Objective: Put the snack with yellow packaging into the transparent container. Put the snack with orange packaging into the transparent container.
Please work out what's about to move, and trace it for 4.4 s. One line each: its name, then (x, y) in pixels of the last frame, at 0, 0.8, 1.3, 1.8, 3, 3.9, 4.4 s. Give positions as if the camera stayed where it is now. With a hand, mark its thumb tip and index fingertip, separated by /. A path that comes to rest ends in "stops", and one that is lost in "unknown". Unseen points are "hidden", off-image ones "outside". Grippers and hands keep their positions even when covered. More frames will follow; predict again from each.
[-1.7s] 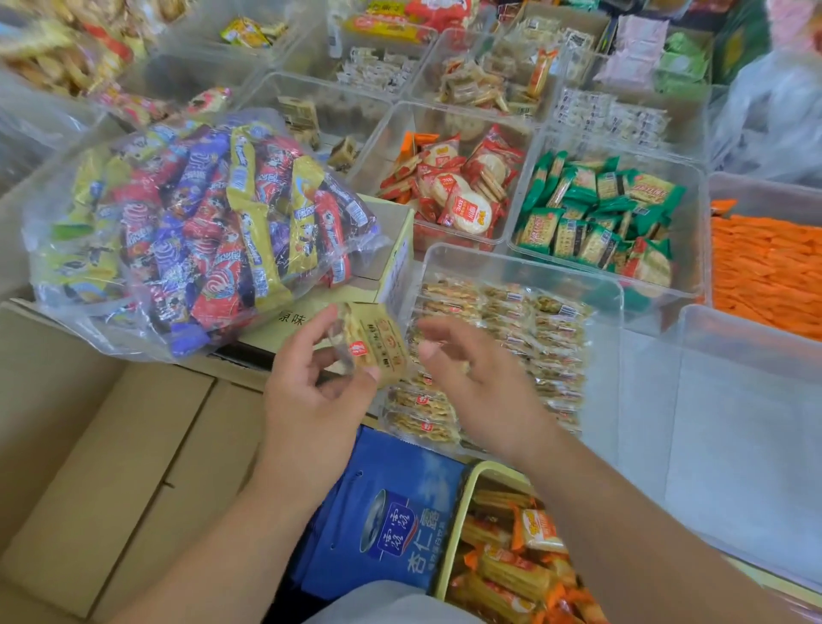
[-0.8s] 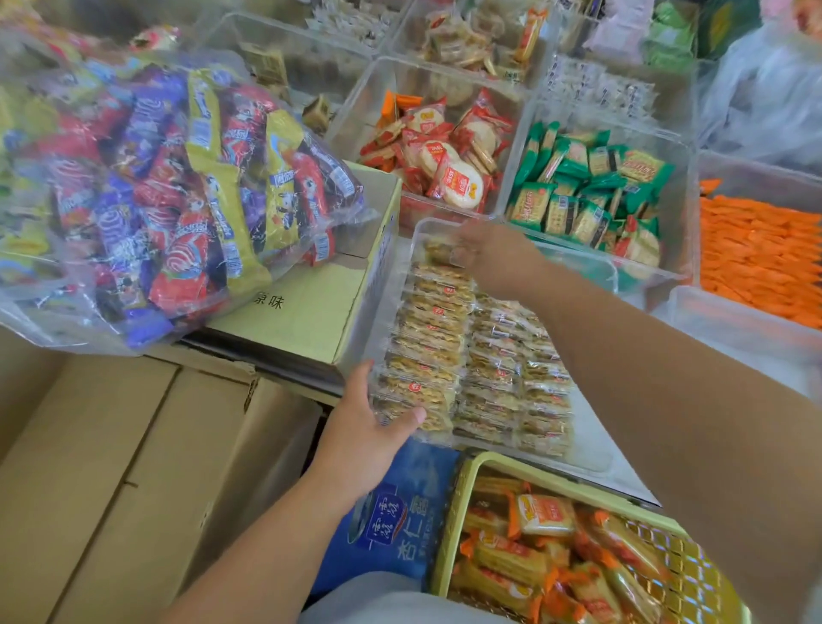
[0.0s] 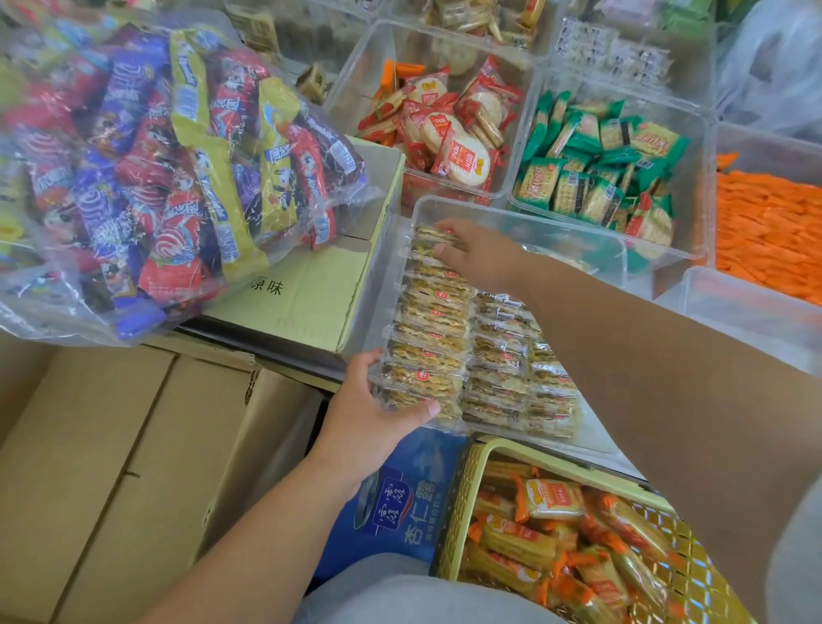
bunch of orange snack packets: hidden hidden hidden (564, 562) outside outside outside
yellow plastic basket: (578, 538) (602, 591) (614, 610) (603, 588) stops
left hand: (437, 407)/(393, 355) (511, 536)/(492, 443) (520, 574)/(535, 509) (522, 578)/(523, 542) outside outside/(777, 519) outside/(763, 480)
right hand: (435, 245)/(438, 223) (595, 620)/(587, 522) (574, 599)/(627, 505) (574, 608)/(624, 551) outside outside/(806, 600) outside

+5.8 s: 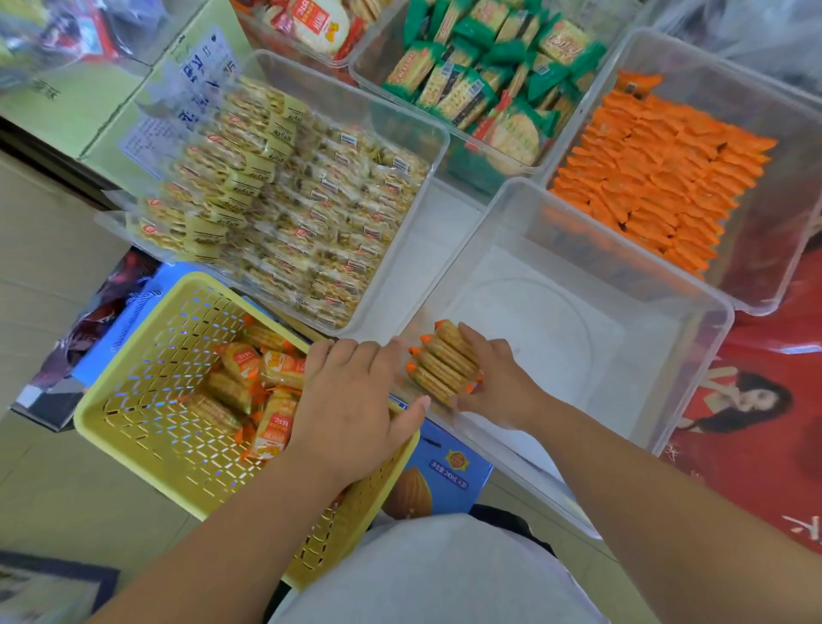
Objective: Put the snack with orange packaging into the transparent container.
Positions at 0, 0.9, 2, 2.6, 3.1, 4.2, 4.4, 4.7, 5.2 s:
bunch of orange snack packets: hidden hidden (291, 375) (121, 399) (168, 398) (248, 438) (301, 469) (412, 487) (486, 470)
left hand: (420, 394)/(388, 349) (427, 393)/(390, 344) (316, 461)/(314, 363) (124, 436)/(139, 330) (102, 432)/(113, 333) (244, 469)/(252, 368) (306, 458)/(302, 376) (414, 466)/(383, 398) (446, 398)/(430, 400)
right hand: (452, 403)/(463, 326) (428, 384)/(458, 315) (331, 508)/(344, 467) (368, 465)/(363, 447) (260, 423)/(278, 387) (244, 451)/(304, 373) (338, 438)/(328, 397) (445, 450)/(414, 432) (531, 439)/(464, 428)

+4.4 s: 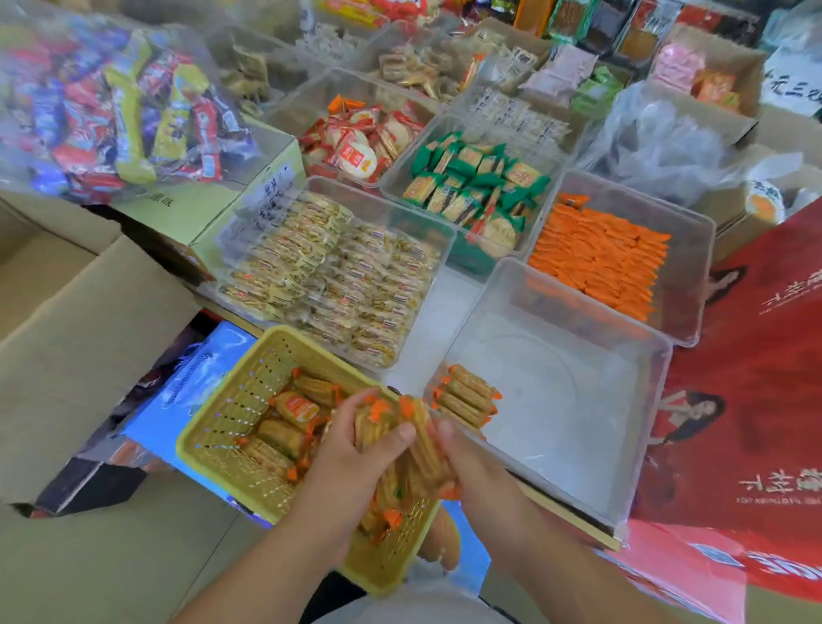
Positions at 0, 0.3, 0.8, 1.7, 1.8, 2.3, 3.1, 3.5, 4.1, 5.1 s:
bunch of orange snack packets: (401, 448) (476, 460) (524, 443) (518, 377) (522, 359) (482, 343) (475, 356) (478, 358) (484, 356) (490, 353)
left hand: (416, 427)/(389, 386) (485, 434)/(448, 398) (499, 388)/(479, 402) (493, 360)/(459, 350) (483, 385)/(440, 358) (469, 413)/(436, 370) (468, 408)/(438, 377) (468, 409)/(438, 377) (473, 409)/(442, 374) (300, 452)/(311, 398)
right hand: (435, 412)/(407, 401) (501, 429)/(472, 425) (559, 412)/(513, 408) (533, 355)/(500, 357) (527, 341)/(515, 340) (471, 366)/(495, 313) (499, 357)/(495, 326) (498, 351)/(484, 338) (497, 360)/(504, 327) (370, 506)/(383, 482)

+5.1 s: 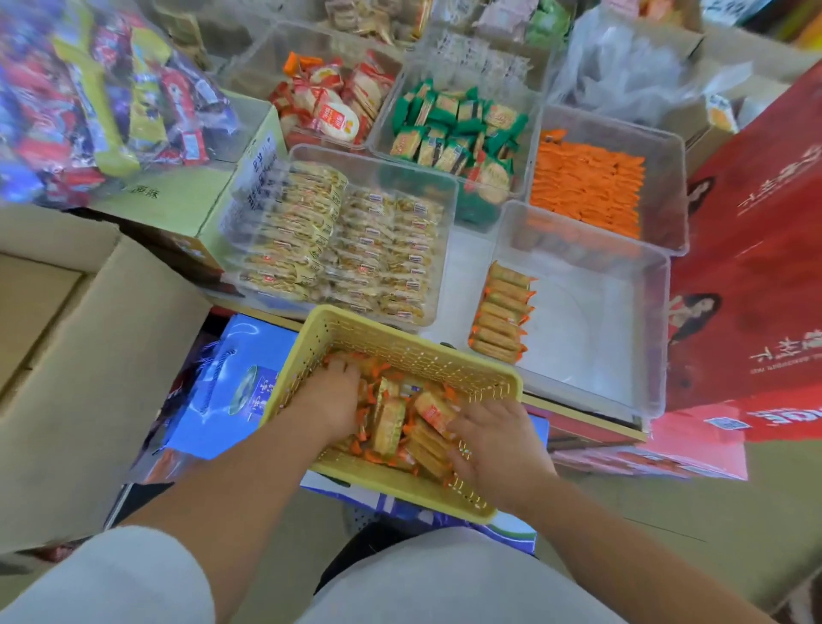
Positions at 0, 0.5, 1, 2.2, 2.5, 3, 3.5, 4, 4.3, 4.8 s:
bunch of orange snack packets: hidden (391, 399) (408, 428) (415, 385) (460, 370) (551, 340) (584, 274) (569, 280) (546, 278) (529, 276)
left hand: (356, 422)/(351, 371) (404, 400)/(376, 393) (406, 443)/(407, 404) (411, 348)/(421, 341) (459, 342)/(457, 334) (532, 324)/(564, 309) (570, 264)/(580, 255) (533, 308)/(516, 263) (531, 313)/(513, 285) (528, 321)/(525, 279)
right hand: (447, 451)/(447, 429) (449, 446)/(457, 425) (415, 435)/(427, 422) (435, 375)/(425, 383) (490, 368)/(473, 347) (577, 376)/(527, 307) (584, 293)/(583, 274) (565, 295)/(577, 287) (545, 295)/(562, 269) (539, 297)/(541, 260)

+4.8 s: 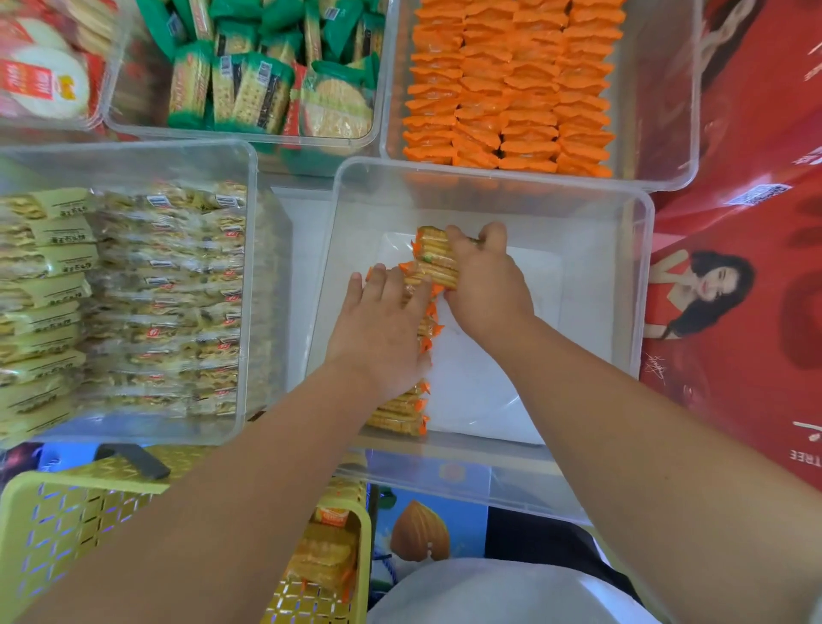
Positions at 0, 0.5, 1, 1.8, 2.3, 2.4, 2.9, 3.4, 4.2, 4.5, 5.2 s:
bunch of orange snack packets: (439, 256) (445, 253) (405, 249) stops
left hand: (434, 342)/(424, 271) (384, 317)/(321, 235) (372, 314)/(316, 238) (371, 313)/(315, 241) (366, 308)/(311, 242) (360, 309)/(310, 241) (357, 308)/(311, 243) (353, 308)/(312, 241) (354, 303)/(311, 239) (354, 305)/(313, 238) (172, 584)/(158, 537)
right hand: (457, 288)/(453, 226) (461, 256)/(506, 233) (415, 225)/(445, 224) (366, 313)/(386, 245) (383, 287)/(411, 227) (425, 279)/(470, 247) (383, 364)/(394, 315) (396, 358)/(388, 384) (437, 253)/(458, 247) (406, 249)/(411, 232) outside/(236, 594)

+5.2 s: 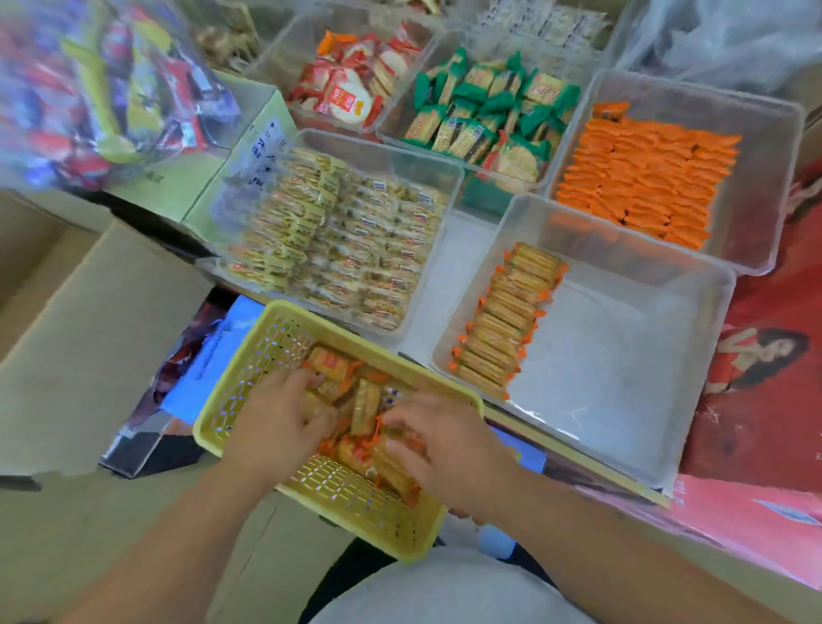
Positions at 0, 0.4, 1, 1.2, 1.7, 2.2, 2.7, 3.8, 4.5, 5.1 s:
bunch of orange snack packets: (363, 431) (363, 431) (363, 431) (364, 437) (363, 438) (358, 444) (350, 444) (338, 445) (364, 401) (495, 444)
yellow plastic basket: (340, 425) (340, 425) (340, 425) (340, 425) (340, 425) (346, 438) (326, 444) (332, 432) stops
left hand: (330, 408)/(317, 384) (312, 448)/(318, 384) (327, 446)/(332, 381) (323, 450)/(329, 388) (331, 438)/(332, 387) (315, 426)/(313, 407) (297, 429)/(293, 409) (291, 411)/(294, 386) (315, 387)/(305, 388) (485, 425)/(480, 417)
right hand: (386, 440)/(382, 421) (384, 463)/(392, 411) (391, 476)/(404, 410) (386, 489)/(405, 437) (345, 492)/(395, 428) (364, 514)/(390, 440) (360, 522)/(384, 442) (337, 498)/(373, 451) (356, 444)/(382, 380) (507, 453)/(492, 410)

